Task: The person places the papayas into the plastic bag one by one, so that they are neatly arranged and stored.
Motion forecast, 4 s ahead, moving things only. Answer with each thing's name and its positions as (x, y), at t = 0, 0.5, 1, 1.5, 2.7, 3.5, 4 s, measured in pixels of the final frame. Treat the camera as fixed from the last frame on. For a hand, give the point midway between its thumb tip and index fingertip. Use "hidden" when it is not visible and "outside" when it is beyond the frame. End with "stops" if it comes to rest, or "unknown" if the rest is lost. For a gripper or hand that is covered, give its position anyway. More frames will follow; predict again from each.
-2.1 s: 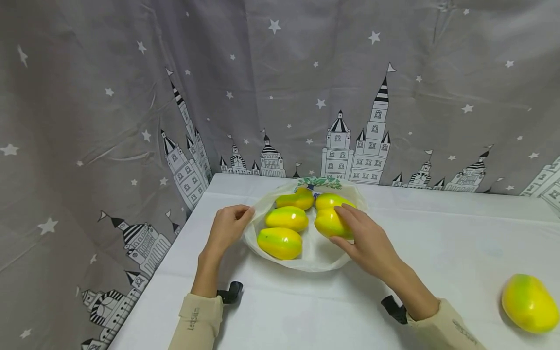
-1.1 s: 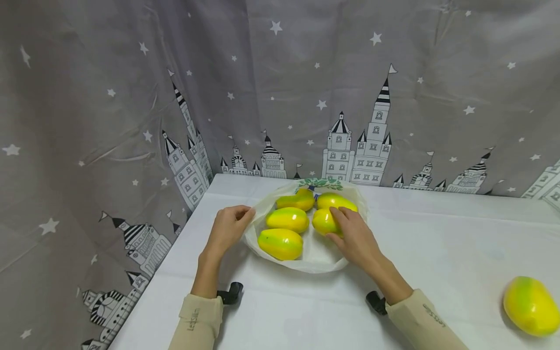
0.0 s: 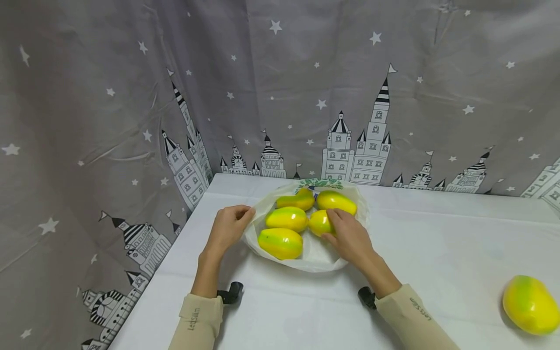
right hand: (314, 223) (314, 223) (316, 222) (323, 223) (356, 222) (391, 224) (411, 237)

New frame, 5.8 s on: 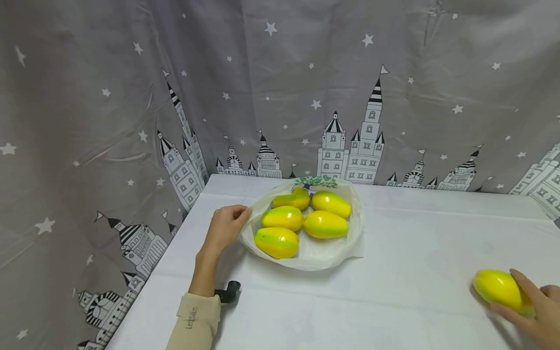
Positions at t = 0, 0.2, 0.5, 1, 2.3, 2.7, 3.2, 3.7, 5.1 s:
yellow-green papaya: hidden hidden (499, 287) (500, 286) (493, 278) (486, 266) (459, 258) (435, 255) (368, 235)

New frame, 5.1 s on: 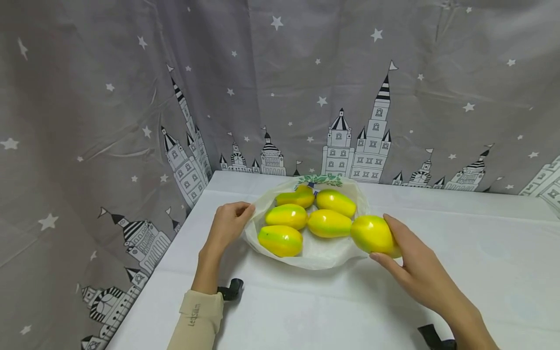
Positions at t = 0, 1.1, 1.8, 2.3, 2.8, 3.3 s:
yellow-green papaya: (375, 236) (323, 230) (322, 236) (320, 241) (321, 246) hidden
right hand: (364, 235) (314, 233) (314, 236) (313, 240) (312, 246) unknown

